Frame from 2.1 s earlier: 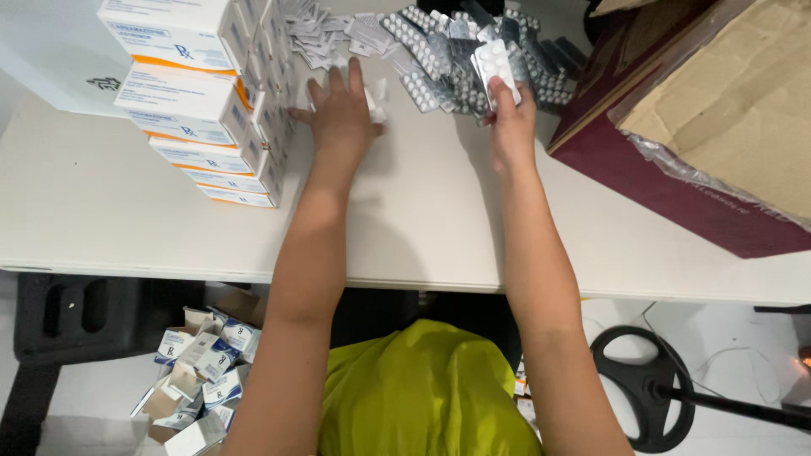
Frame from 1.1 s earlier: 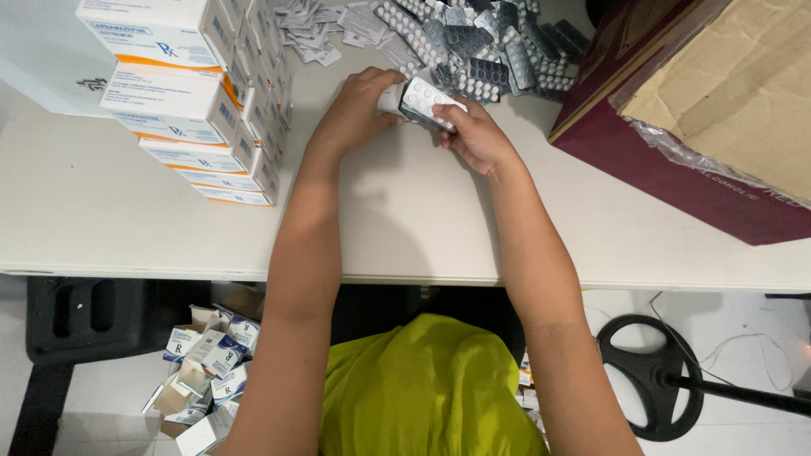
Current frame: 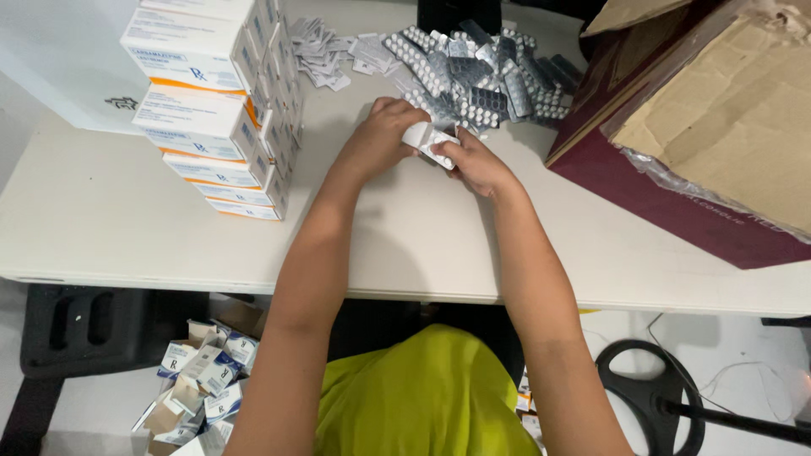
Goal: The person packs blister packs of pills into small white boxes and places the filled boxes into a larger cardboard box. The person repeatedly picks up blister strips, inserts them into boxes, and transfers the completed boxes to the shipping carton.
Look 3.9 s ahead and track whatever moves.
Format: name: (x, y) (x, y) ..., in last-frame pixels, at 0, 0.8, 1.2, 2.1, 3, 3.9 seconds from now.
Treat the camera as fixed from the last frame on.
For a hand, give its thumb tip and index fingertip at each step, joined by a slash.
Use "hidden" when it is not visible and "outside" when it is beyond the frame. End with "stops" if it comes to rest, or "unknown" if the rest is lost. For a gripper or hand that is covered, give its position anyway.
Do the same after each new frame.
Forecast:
small white and orange medicine box: (413, 134) (440, 135) (443, 135) (441, 131) (446, 124) (447, 131)
stack of pill blister strips: (440, 146) (449, 101) (455, 107) (443, 116) hidden hidden
left hand: (415, 157)/(426, 120) (453, 132)/(437, 102) (457, 134)/(444, 107) (449, 131)/(437, 105) stops
right hand: (436, 148)/(436, 133) (474, 102)/(485, 73) (467, 105)/(467, 88) (470, 105)/(461, 106) (468, 105)/(468, 97) (459, 118)/(461, 113)

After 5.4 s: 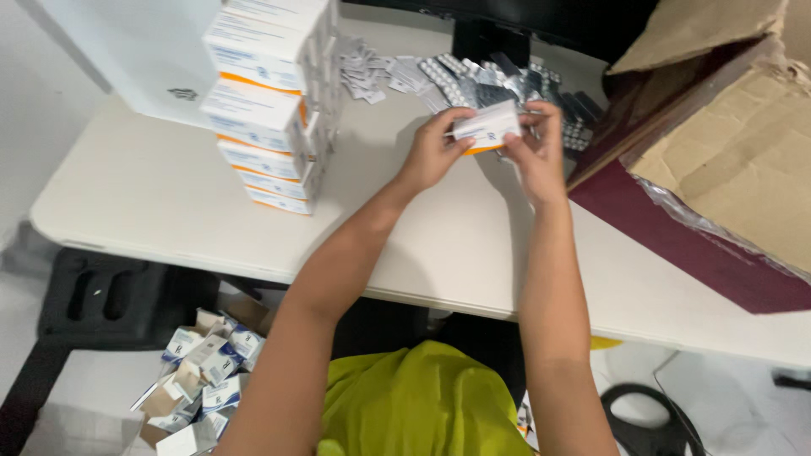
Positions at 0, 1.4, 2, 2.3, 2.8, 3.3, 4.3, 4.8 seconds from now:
small white and orange medicine box: hidden hidden hidden hidden hidden hidden (446, 161) (477, 150)
left hand: (473, 139)/(472, 112) (356, 115)/(349, 73) (438, 116)/(438, 78) (420, 117)/(413, 84) (416, 145)/(408, 116) (461, 201)/(461, 144) (455, 178)/(441, 131) (468, 196)/(481, 143)
right hand: (507, 142)/(527, 114) (412, 85)/(421, 47) (433, 74)/(430, 52) (449, 109)/(450, 104) (446, 151)/(443, 123) (477, 165)/(482, 163) (446, 177)/(445, 134) (459, 159)/(471, 143)

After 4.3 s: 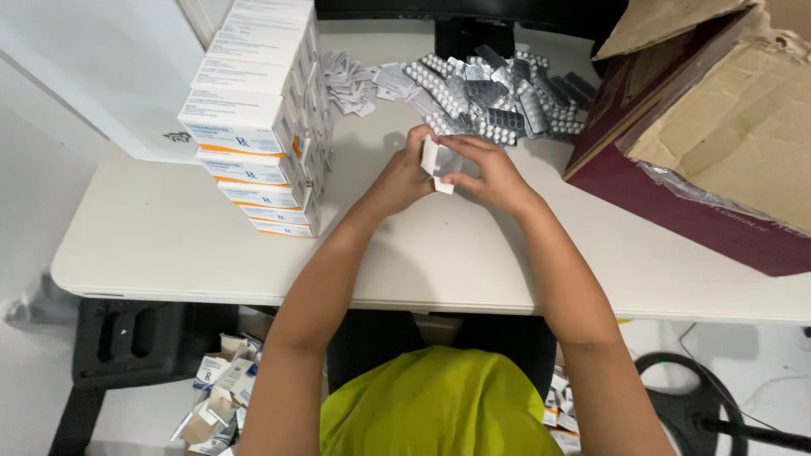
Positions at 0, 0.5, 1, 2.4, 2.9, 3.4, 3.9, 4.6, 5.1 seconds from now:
small white and orange medicine box: (440, 165) (472, 151) (439, 157) (383, 137) (418, 155) (424, 175) (430, 177) (445, 190) (435, 169)
folded white paper leaflet: hidden hidden hidden hidden (485, 150) (442, 175) (440, 177) hidden hidden
left hand: (450, 181)/(432, 133) (465, 200)/(475, 144) (438, 177)/(426, 127) (400, 132)/(376, 114) (423, 171)/(418, 135) (428, 191)/(426, 149) (437, 195)/(435, 153) (443, 211)/(462, 170) (430, 190)/(440, 139)
right hand: (441, 182)/(436, 137) (453, 161)/(465, 142) (429, 166)/(444, 153) (445, 70)/(443, 70) (498, 137)/(495, 136) (452, 168)/(450, 156) (444, 170)/(450, 158) (452, 190)/(450, 136) (469, 184)/(484, 122)

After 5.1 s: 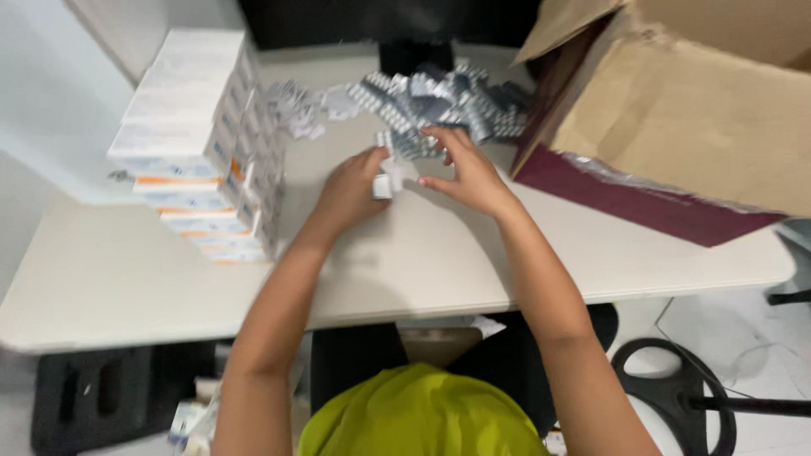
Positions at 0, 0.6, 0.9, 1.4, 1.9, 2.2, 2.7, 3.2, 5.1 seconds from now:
small white and orange medicine box: (388, 179) (343, 159) stops
large maroon cardboard carton: (665, 120) (744, 63) (744, 92) (717, 124) (705, 127) (706, 124) (700, 111) (651, 126) (651, 126)
handful of pill blister strips: hidden hidden hidden hidden (550, 154) (568, 159) (768, 40) hidden hidden
left hand: (387, 199)/(387, 150) (718, 130)/(735, 77) (662, 235)/(621, 224) (621, 270)/(584, 261) (607, 265)/(569, 257) (620, 260)/(579, 250) (687, 168)/(703, 118) (465, 108)/(452, 78) (446, 169)/(444, 153)
right hand: (416, 185)/(418, 127) (760, 98)/(759, 128) (681, 229)/(699, 234) (593, 178)/(582, 104) (567, 178)/(537, 133) (581, 177)/(554, 141) (778, 44)/(798, 34) unknown

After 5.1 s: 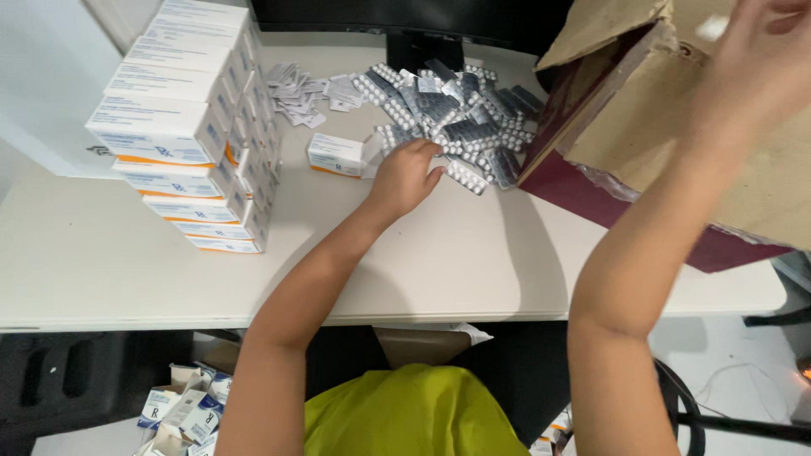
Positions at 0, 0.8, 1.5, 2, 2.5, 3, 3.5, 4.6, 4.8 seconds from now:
left hand: (442, 169)/(440, 152) (418, 176)/(415, 169) (408, 145)/(421, 147) (388, 134)/(404, 145) (411, 145)/(409, 150) (390, 134)/(403, 146) (415, 146)/(416, 153) (436, 167)/(440, 169) (417, 149)/(419, 150)
right hand: (736, 16)/(750, 18) (493, 169)/(483, 159) (428, 171)/(423, 163) (456, 200)/(459, 184) (436, 177)/(429, 169) (451, 176)/(457, 163) (417, 184)/(410, 163) (421, 220)/(430, 123) (457, 161)/(465, 120)

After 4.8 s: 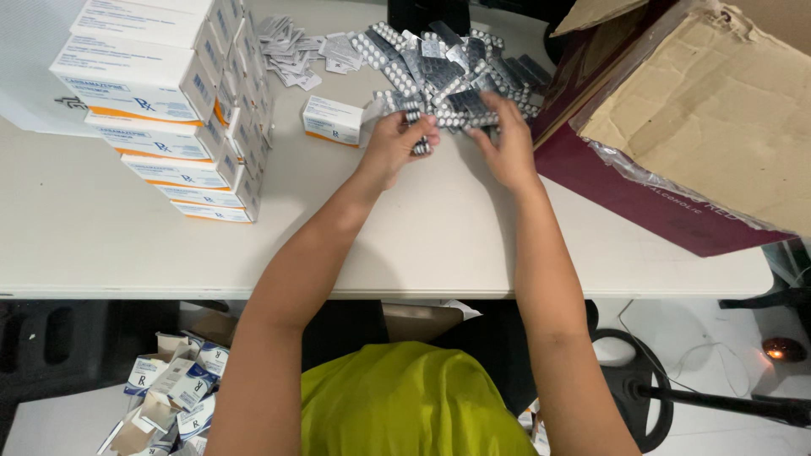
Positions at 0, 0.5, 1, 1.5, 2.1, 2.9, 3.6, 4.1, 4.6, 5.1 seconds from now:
stack of pill blister strips: (418, 133) (417, 131) (436, 142) (421, 133) (440, 148) (430, 143) (423, 138) (439, 162) (412, 130) (427, 141)
left hand: (431, 122)/(432, 124) (429, 124)/(427, 122) (445, 134)/(445, 126) (433, 123)/(432, 122) (451, 148)/(447, 139) (441, 135)/(440, 132) (437, 130)/(433, 128) (450, 152)/(455, 151) (429, 125)/(426, 121) (439, 137)/(436, 130)
right hand: (471, 138)/(484, 95) (470, 142)/(467, 133) (445, 134)/(444, 130) (453, 153)/(460, 123) (456, 133)/(450, 129) (471, 125)/(463, 124) (459, 168)/(472, 133) (461, 145)/(465, 140) (450, 162)/(445, 137) (461, 131)/(455, 127)

